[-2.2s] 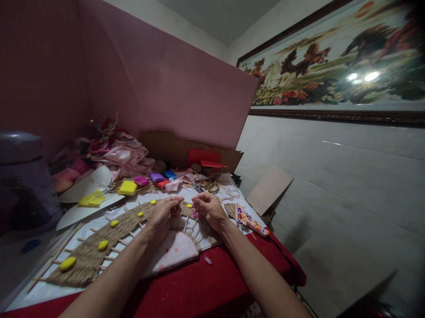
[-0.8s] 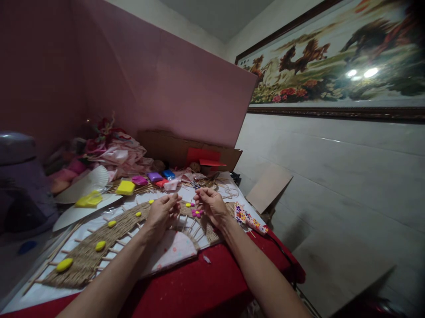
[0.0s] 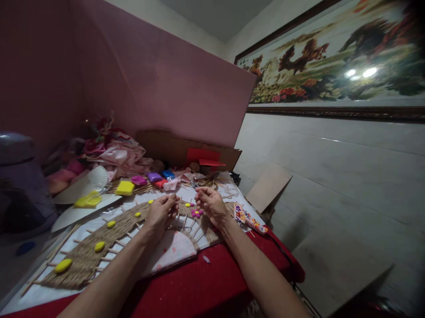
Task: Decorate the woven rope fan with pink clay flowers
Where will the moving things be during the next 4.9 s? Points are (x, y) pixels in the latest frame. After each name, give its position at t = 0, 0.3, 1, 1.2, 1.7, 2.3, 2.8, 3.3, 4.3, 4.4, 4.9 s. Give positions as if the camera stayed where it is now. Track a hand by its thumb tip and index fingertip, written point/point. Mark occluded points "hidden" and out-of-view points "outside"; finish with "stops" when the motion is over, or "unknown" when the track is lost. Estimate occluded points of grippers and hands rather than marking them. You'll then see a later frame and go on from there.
pink clay petal: (197, 191) (200, 192) (194, 192) (192, 192) (189, 199) (189, 202) (192, 205) stops
right hand: (200, 191)/(198, 191) (203, 189)/(201, 193) (193, 192)/(194, 192) (189, 194)/(192, 193) (189, 199)/(189, 199) (189, 202)/(187, 202) (199, 201)/(189, 198) (197, 204)/(188, 203) (194, 205)/(188, 203) (193, 205)/(188, 204) (200, 203)/(190, 201)

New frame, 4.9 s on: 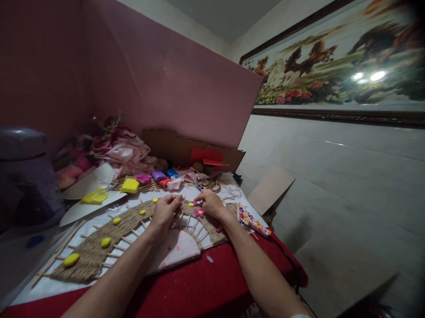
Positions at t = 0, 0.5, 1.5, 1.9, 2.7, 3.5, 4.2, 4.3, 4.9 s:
pink clay petal: hidden hidden hidden (181, 195) (184, 199) (182, 191) (184, 197) (184, 196) (192, 189)
pink clay petal: hidden hidden hidden hidden (187, 199) (199, 184) (193, 191) (192, 193) (204, 183)
left hand: (186, 195)/(183, 201) (186, 195)/(183, 202) (184, 193)/(184, 198) (183, 192)/(181, 195) (189, 200)/(186, 199) (182, 196)/(182, 192) (187, 196)/(184, 196) (186, 194)/(182, 199) (197, 191)/(193, 191)
right hand: (203, 203)/(193, 201) (202, 204)/(193, 202) (203, 202)/(193, 200) (189, 196)/(188, 196) (186, 202)/(186, 202) (200, 184)/(199, 184) (192, 192)/(193, 192) (193, 191)/(194, 192) (204, 182)/(203, 184)

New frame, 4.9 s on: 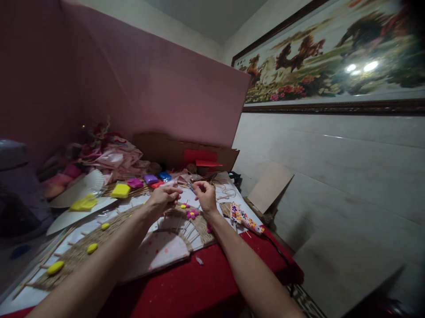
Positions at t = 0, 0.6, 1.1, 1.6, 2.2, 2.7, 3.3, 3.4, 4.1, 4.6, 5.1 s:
pink clay petal: (180, 191) (182, 190) (182, 197) (181, 202) (183, 203) (185, 204) (185, 204) (185, 204) (185, 204) (185, 204) hidden
pink clay petal: (193, 185) (195, 184) (194, 183) (191, 186) (191, 186) (190, 186) (190, 187) (190, 187) (190, 187) (191, 186) (180, 193)
left hand: (185, 193)/(182, 193) (184, 194)/(182, 191) (184, 197)/(181, 198) (179, 202)/(182, 203) (180, 203)/(184, 205) (180, 200)/(181, 203) (176, 200)/(183, 201) (176, 202)/(183, 204) (179, 203)/(181, 206) (180, 204)/(181, 206) (184, 192)/(184, 195)
right hand: (193, 183)/(193, 185) (195, 183)/(193, 185) (195, 183)/(193, 186) (192, 186)/(190, 188) (191, 187)/(189, 189) (191, 187)/(189, 189) (191, 187)/(189, 189) (191, 187)/(189, 189) (191, 187)/(189, 189) (191, 186)/(189, 189) (179, 198)/(179, 194)

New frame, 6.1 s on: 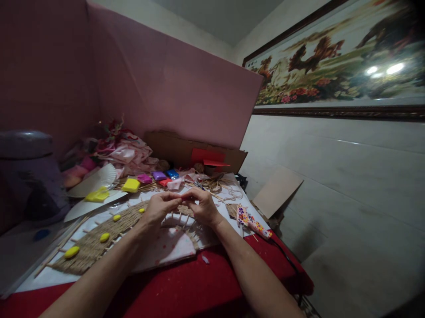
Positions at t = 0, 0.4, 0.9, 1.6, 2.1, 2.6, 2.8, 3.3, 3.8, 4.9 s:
pink clay petal: hidden hidden (179, 200) (179, 194) (181, 193) (181, 197) (180, 196) (183, 199) (186, 201) (188, 203)
pink clay petal: (182, 198) (182, 199) (181, 201) (189, 190) (192, 189) (190, 189) (191, 191) (197, 186) stops
right hand: (184, 201)/(182, 201) (184, 202)/(182, 203) (183, 203)/(182, 204) (190, 191)/(190, 191) (194, 185)/(190, 190) (191, 191)/(192, 187) (191, 190)/(191, 193) (195, 184)/(195, 189) stops

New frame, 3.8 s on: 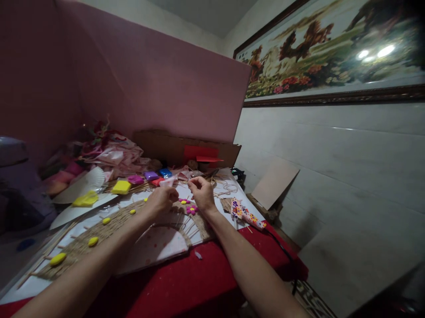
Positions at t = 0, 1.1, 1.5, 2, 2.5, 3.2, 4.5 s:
pink clay petal: (189, 181) (188, 182) (188, 181) (188, 181) (188, 181) (188, 181) (186, 194)
left hand: (177, 198)/(178, 199) (177, 200)/(182, 200) (176, 202)/(182, 204) (176, 202)/(182, 203) (176, 202)/(181, 202) (180, 201)/(179, 204) (160, 205)/(168, 201)
right hand: (188, 182)/(188, 184) (188, 182)/(187, 185) (188, 181)/(187, 184) (188, 181)/(187, 185) (188, 181)/(187, 184) (188, 181)/(187, 184) (187, 195)/(185, 195)

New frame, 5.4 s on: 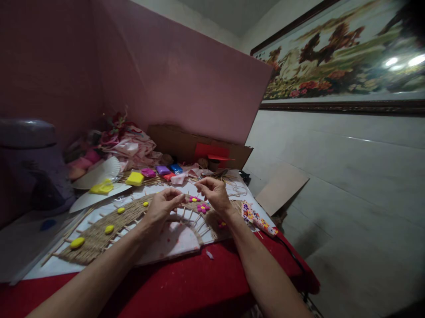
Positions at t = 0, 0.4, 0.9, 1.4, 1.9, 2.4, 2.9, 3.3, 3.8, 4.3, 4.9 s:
pink clay petal: (196, 184) (185, 193) (183, 196) (184, 198) (187, 199) (197, 200) (195, 202) stops
right hand: (197, 184)/(195, 187) (187, 192)/(186, 196) (186, 199)/(184, 200) (185, 200)/(184, 201) (189, 198)/(189, 201) (201, 199)/(200, 200) (195, 201)/(196, 203) (202, 200)/(196, 199) (199, 206)/(193, 205) stops

